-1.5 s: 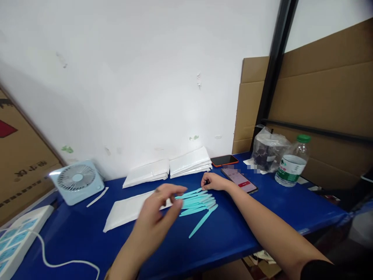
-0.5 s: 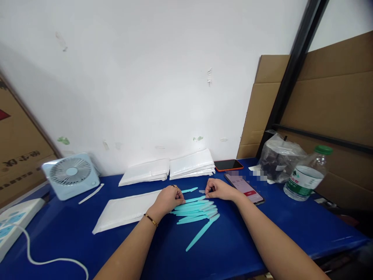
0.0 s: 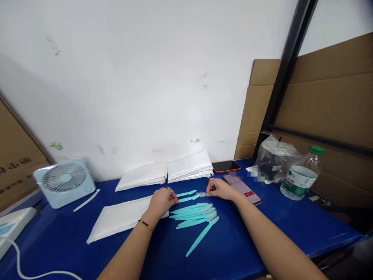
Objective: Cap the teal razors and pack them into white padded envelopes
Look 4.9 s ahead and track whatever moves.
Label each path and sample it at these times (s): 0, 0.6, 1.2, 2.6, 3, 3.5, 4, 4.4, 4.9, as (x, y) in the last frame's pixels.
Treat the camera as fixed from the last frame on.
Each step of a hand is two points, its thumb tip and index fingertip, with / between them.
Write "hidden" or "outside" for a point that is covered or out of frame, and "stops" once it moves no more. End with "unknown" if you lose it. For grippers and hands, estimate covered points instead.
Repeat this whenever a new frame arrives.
teal razor: (191, 207) (191, 202) (189, 199) hidden hidden hidden hidden hidden hidden
left hand: (176, 201)/(176, 202) (179, 203)/(178, 206) (178, 202)/(176, 200) (180, 200)/(177, 201) (178, 200)/(176, 199) (182, 211)/(181, 211) (179, 203)/(177, 201) (184, 211)/(182, 212) (183, 212)/(180, 209)
right hand: (208, 195)/(208, 194) (204, 201)/(206, 200) (207, 194)/(209, 194) (207, 192)/(208, 193) (207, 192)/(208, 191) (203, 206)/(205, 205) (207, 196)/(208, 195) (209, 211)/(211, 209) (208, 201)/(210, 200)

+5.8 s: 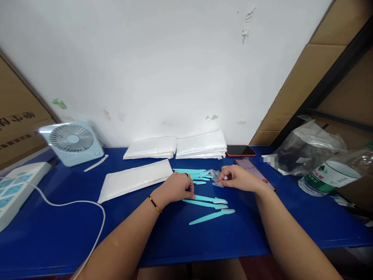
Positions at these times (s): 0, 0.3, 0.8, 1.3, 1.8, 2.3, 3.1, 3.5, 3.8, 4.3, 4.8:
teal razor: (190, 170) (190, 170) (190, 170) (190, 170) (190, 170) (190, 170) (190, 170) (190, 170) (190, 170) (190, 170) (200, 173)
teal razor: (211, 216) (211, 216) (211, 216) (211, 216) (211, 216) (213, 202) (204, 194) (201, 201) stops
teal razor: (205, 204) (205, 204) (205, 204) (205, 204) (192, 187) hidden hidden hidden hidden hidden hidden
teal razor: (207, 199) (207, 199) (206, 194) (200, 181) hidden hidden hidden hidden hidden hidden hidden
left hand: (195, 197)/(191, 195) (190, 184)/(186, 185) (196, 194)/(192, 192) (195, 195)/(191, 187) (189, 182)/(184, 182) (206, 207)/(201, 206) (209, 207)/(204, 178) (206, 192)/(200, 174) (198, 183)/(196, 173) (199, 185)/(197, 173) (201, 189)/(199, 174)
right hand: (219, 185)/(220, 185) (218, 187)/(221, 189) (221, 190)/(221, 188) (219, 178)/(221, 179) (219, 182)/(221, 183) (226, 200)/(223, 195) (220, 175)/(212, 173) (215, 172)/(209, 170) (214, 172)/(212, 173) (216, 170)/(214, 170) (211, 173)/(207, 171)

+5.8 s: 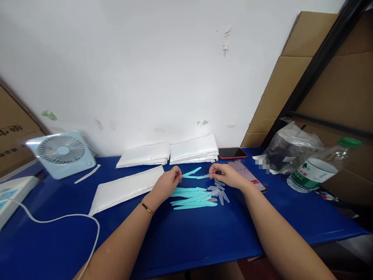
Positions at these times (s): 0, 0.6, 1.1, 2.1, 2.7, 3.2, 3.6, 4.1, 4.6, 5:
left hand: (181, 176)/(182, 178) (182, 175)/(183, 178) (183, 176)/(183, 179) (186, 184)/(185, 186) (184, 176)/(183, 180) (189, 187)/(188, 182) (189, 193)/(188, 195) (185, 184)/(184, 186) (187, 184)/(187, 183) (187, 191)/(187, 190)
right hand: (211, 176)/(211, 176) (209, 172)/(208, 170) (209, 169)/(207, 167) (213, 175)/(214, 176) (210, 174)/(209, 174) (210, 176)/(208, 176) (221, 181)/(217, 182) (211, 180)/(209, 179) (204, 180)/(202, 178) (210, 188)/(212, 186)

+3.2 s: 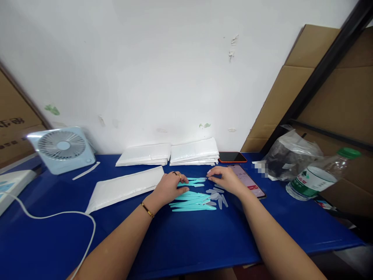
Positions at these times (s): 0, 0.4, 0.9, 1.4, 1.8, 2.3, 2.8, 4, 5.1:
left hand: (188, 189)/(188, 184) (188, 195)/(187, 197) (185, 186)/(184, 188) (187, 185)/(187, 185) (186, 193)/(186, 192) (182, 177)/(183, 180) (182, 174)/(181, 179) (190, 196)/(187, 197) (183, 189)/(184, 191)
right hand: (211, 179)/(208, 178) (221, 185)/(217, 185) (211, 183)/(209, 182) (204, 183)/(202, 181) (210, 191)/(212, 189) (211, 177)/(213, 177) (211, 178)/(212, 176) (216, 189)/(217, 188) (207, 188)/(206, 189)

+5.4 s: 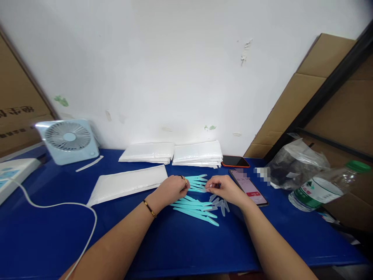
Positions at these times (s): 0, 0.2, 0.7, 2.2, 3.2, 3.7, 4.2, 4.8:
left hand: (186, 189)/(187, 192) (187, 187)/(188, 190) (189, 184)/(192, 182) (192, 181)/(186, 190) (193, 195)/(190, 199) (191, 183)/(189, 187) (191, 184)/(190, 188) (189, 195)/(188, 197)
right hand: (207, 189)/(206, 190) (210, 188)/(207, 186) (209, 187)/(206, 185) (210, 187)/(202, 184) (215, 199)/(214, 199) (215, 181)/(217, 180) (207, 187)/(207, 186) (212, 206)/(209, 200)

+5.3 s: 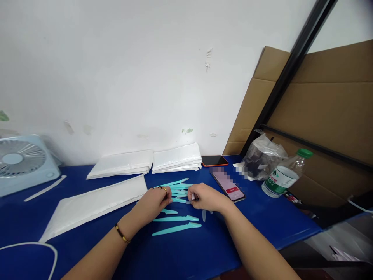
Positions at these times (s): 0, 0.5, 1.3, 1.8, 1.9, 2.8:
left hand: (171, 199)/(169, 201) (171, 189)/(174, 185) (170, 192)/(173, 185) (170, 194)/(174, 186) (169, 193)/(174, 185) (161, 211)/(164, 207)
right hand: (196, 203)/(191, 202) (188, 186)/(185, 184) (185, 180)/(183, 184) (185, 180)/(185, 185) (185, 181)/(185, 186) (208, 214)/(201, 212)

